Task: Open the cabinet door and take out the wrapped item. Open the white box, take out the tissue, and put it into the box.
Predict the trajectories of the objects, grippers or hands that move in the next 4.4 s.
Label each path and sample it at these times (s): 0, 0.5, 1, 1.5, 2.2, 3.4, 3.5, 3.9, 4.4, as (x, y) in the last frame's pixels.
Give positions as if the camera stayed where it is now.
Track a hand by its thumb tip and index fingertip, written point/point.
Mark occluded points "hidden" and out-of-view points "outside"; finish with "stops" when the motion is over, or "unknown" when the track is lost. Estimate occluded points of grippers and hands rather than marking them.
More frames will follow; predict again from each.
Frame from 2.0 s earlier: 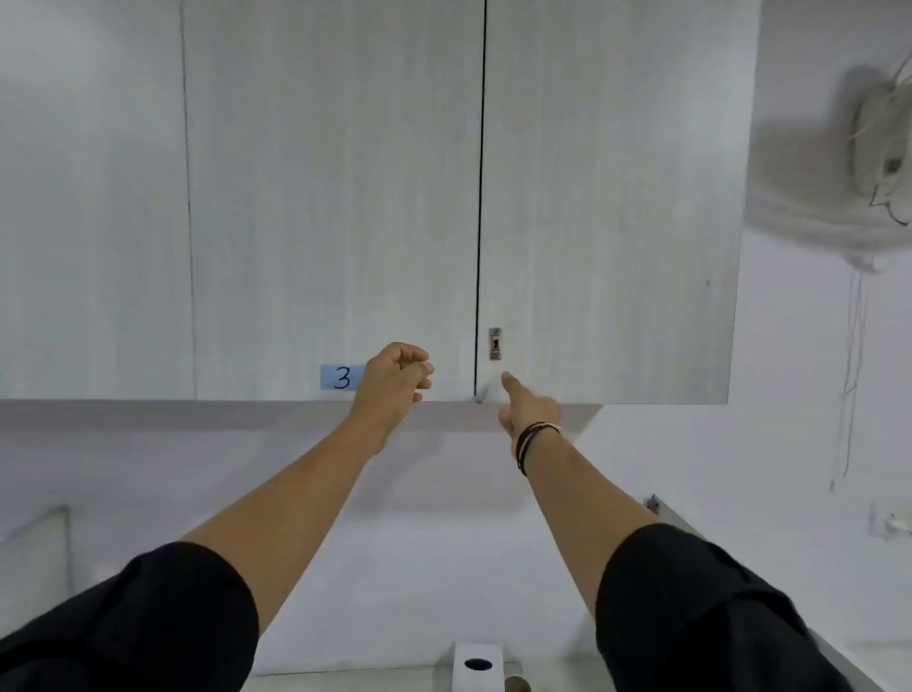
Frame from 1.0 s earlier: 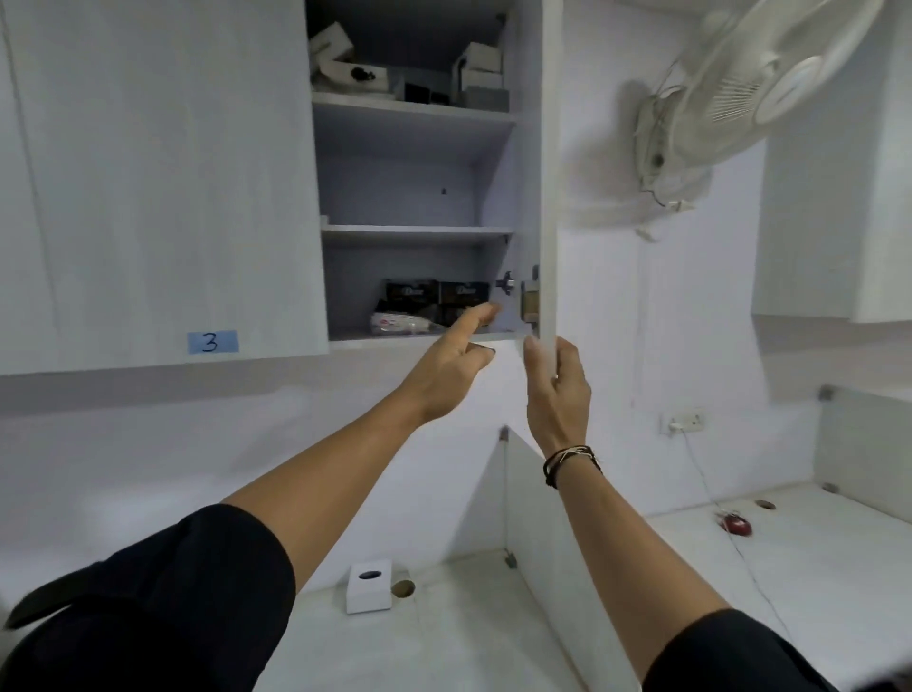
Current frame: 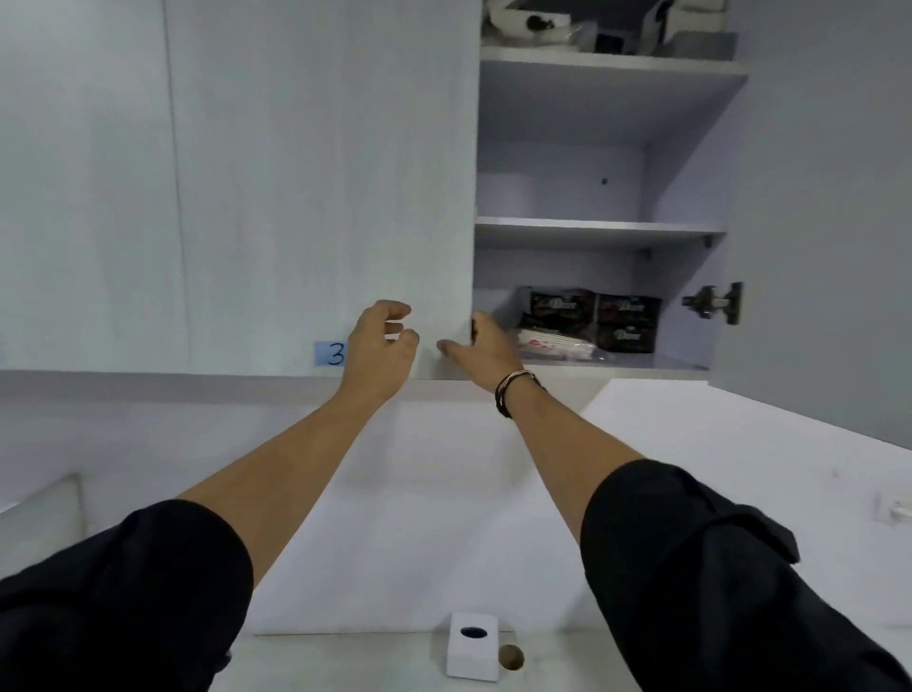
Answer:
cabinet door with blue label 3: (325, 188) (291, 164) outside outside outside hidden hidden hidden hidden
black and clear Dove plastic wrapper: (556, 340) (556, 340) (556, 340) (556, 340) (528, 347) outside stops
white tissue box with oval slot: (473, 645) (473, 645) (473, 645) (473, 645) (473, 645) (473, 645) (473, 645) (465, 629) (428, 689)
left hand: (406, 333)/(409, 312) (314, 297)/(318, 296) outside (433, 352)/(416, 324) (515, 318)/(507, 323) outside outside/(369, 691) (384, 667)/(383, 669) (406, 650)/(421, 681)
right hand: (438, 344)/(460, 332) (434, 363)/(411, 358) (331, 439)/(292, 444) (516, 394)/(514, 368) (534, 366)/(540, 354) outside outside (435, 640)/(456, 647) (435, 687)/outside

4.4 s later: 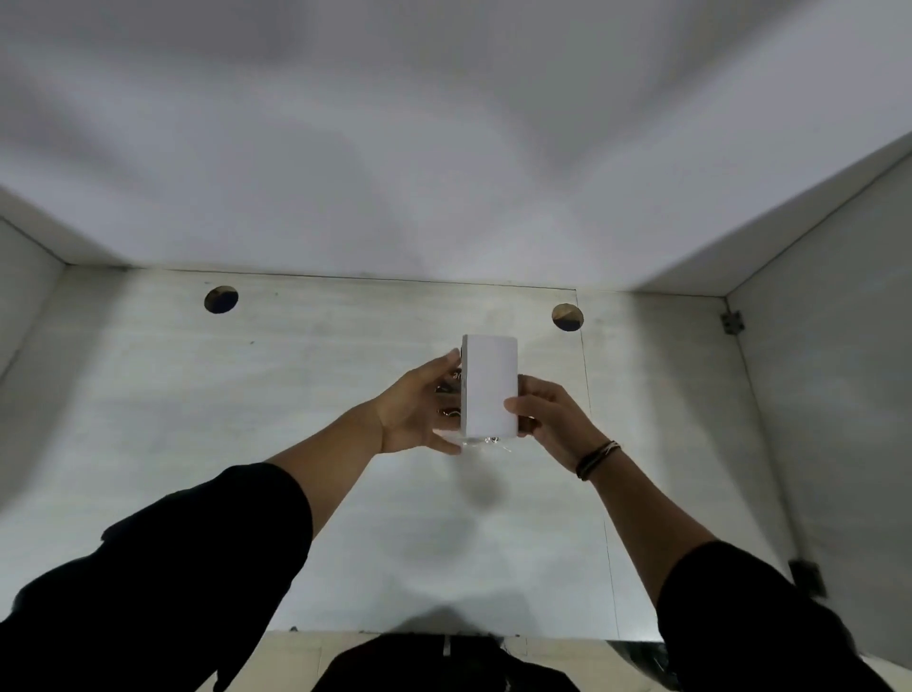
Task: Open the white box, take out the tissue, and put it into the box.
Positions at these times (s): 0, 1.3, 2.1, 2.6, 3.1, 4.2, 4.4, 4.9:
black and clear Dove plastic wrapper: (450, 399) (450, 399) (477, 400) (469, 409) (474, 463) (484, 482) (488, 475) (445, 454)
white tissue box with oval slot: (489, 388) (527, 500) (519, 489) (519, 515) stops
grey square box base lid: hidden (444, 489) (431, 528) stops
stack of white tissues: hidden hidden hidden (490, 434) (491, 490) (502, 494) (510, 501) (550, 455)
left hand: (461, 356)/(479, 376) (430, 486)/(445, 458) (467, 423)/(434, 417) (448, 441)/(454, 425) (460, 497)/(467, 470) (431, 466)/(440, 481) (435, 465)/(443, 479) (393, 456)/(400, 464)
right hand: (504, 405)/(498, 406) (535, 470)/(520, 474) (540, 468)/(547, 462) (527, 425)/(514, 417) (525, 463)/(512, 477) (514, 477)/(515, 491) (525, 470)/(522, 482) (559, 466)/(559, 458)

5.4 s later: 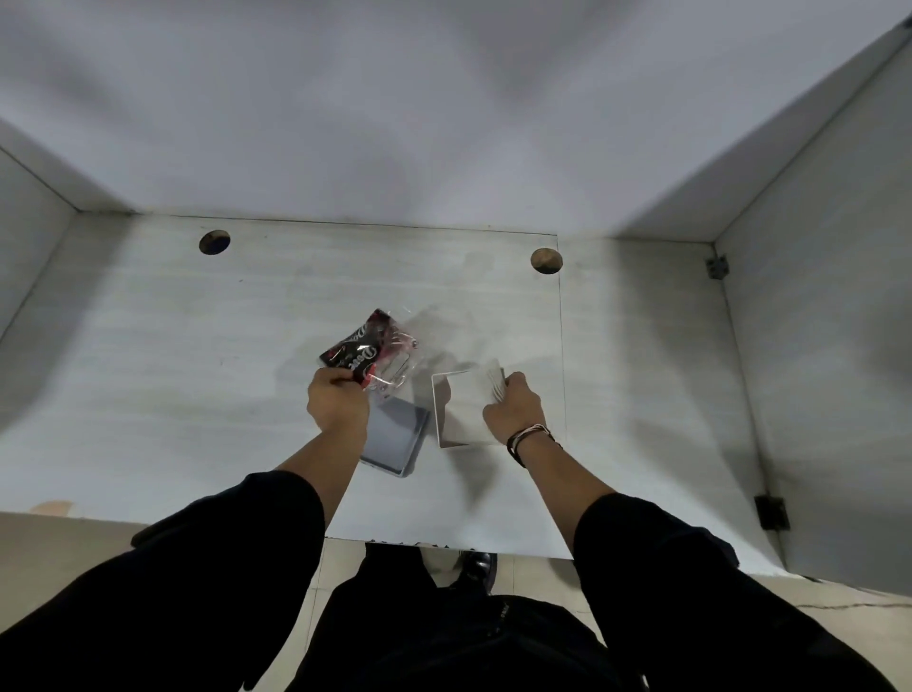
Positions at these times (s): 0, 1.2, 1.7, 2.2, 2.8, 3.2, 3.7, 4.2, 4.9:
black and clear Dove plastic wrapper: (370, 352) (406, 324) (396, 327) (391, 332) (421, 292) (388, 320) (395, 338) (399, 338) (404, 310)
white tissue box with oval slot: (459, 414) (459, 414) (459, 414) (457, 410) (464, 447) (464, 447) (464, 447) (460, 423) (482, 349)
grey square box base lid: (393, 434) (393, 434) (393, 434) (357, 422) (450, 383) (488, 396) (467, 413) (466, 411) (446, 351)
stack of white tissues: (473, 399) (455, 401) (457, 408) (458, 410) hidden hidden hidden hidden hidden
left hand: (339, 389)/(347, 370) (424, 403)/(403, 359) (416, 398)/(399, 362) (403, 437)/(389, 376) (425, 380)/(423, 340) (444, 396)/(412, 350) (428, 414)/(411, 365) (436, 407)/(417, 365) (427, 336)/(437, 332)
right hand: (497, 412)/(503, 395) (476, 406)/(490, 384) (486, 433)/(481, 412) (487, 436)/(494, 394) (468, 381)/(476, 387) (517, 397)/(522, 388) (493, 399)/(505, 411) (485, 401)/(497, 424) (448, 362)/(479, 337)

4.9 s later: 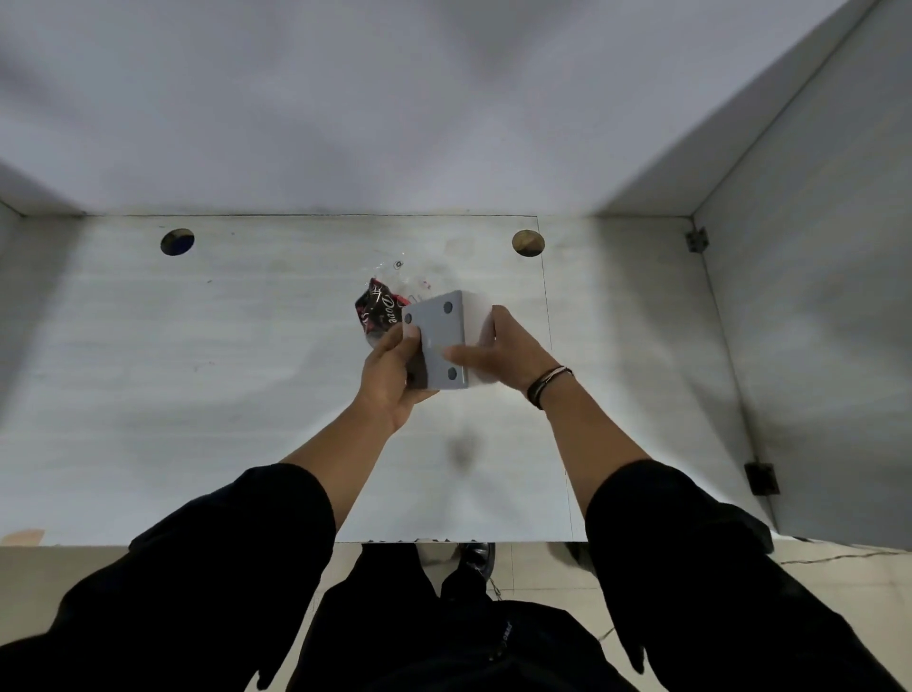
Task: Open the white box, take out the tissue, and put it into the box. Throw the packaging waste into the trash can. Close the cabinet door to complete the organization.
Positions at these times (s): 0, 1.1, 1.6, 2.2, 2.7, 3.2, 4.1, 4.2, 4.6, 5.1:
black and clear Dove plastic wrapper: (388, 301) (382, 227) (443, 311) (585, 541) (711, 641) (681, 549) hidden hidden hidden hidden
white tissue box with oval slot: (473, 337) (470, 230) stops
left hand: (414, 328)/(423, 322) (427, 257)/(401, 251) (435, 350)/(442, 347) (522, 576)/(518, 552) (652, 644)/(650, 625) (672, 569)/(669, 562) (665, 626)/(664, 607) (647, 634)/(645, 609) outside unknown
right hand: (438, 353)/(467, 324) (475, 229)/(484, 249) (477, 310)/(479, 328) (617, 566)/(621, 562) (747, 687)/(733, 673) (698, 587)/(694, 577) (693, 629)/(679, 611) (693, 653)/(672, 622) outside unknown

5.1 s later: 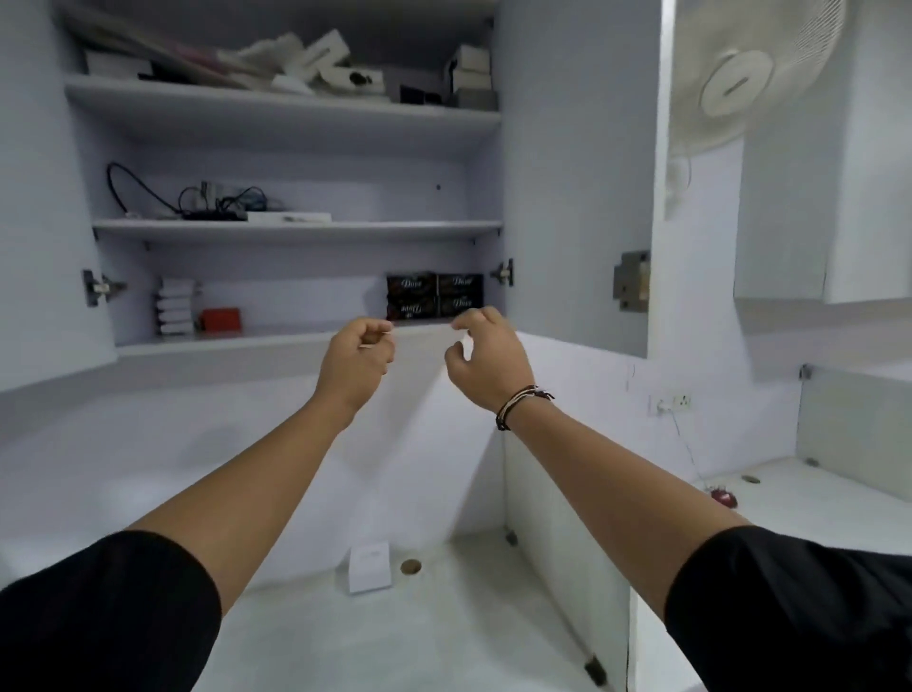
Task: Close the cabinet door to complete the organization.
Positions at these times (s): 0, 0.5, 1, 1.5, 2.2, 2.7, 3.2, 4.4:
cabinet door with keyhole lock: (584, 171) (613, 126) (511, 153) (421, 182) (420, 177) (364, 169) stops
cabinet door with blue label 3: (43, 207) (43, 207) (43, 207) (43, 207) (43, 207) (43, 207) outside (206, 191)
left hand: (388, 340)/(391, 332) (551, 266)/(548, 254) (476, 252)/(460, 190) (343, 292)/(340, 253) (284, 297)/(281, 266) outside outside (321, 317)/(311, 277)
right hand: (459, 350)/(458, 333) (629, 282)/(670, 233) (481, 311)/(492, 270) (361, 322)/(394, 278) (341, 316)/(351, 291) (135, 328)/(121, 315) (29, 287)/(21, 286) (331, 319)/(333, 279)

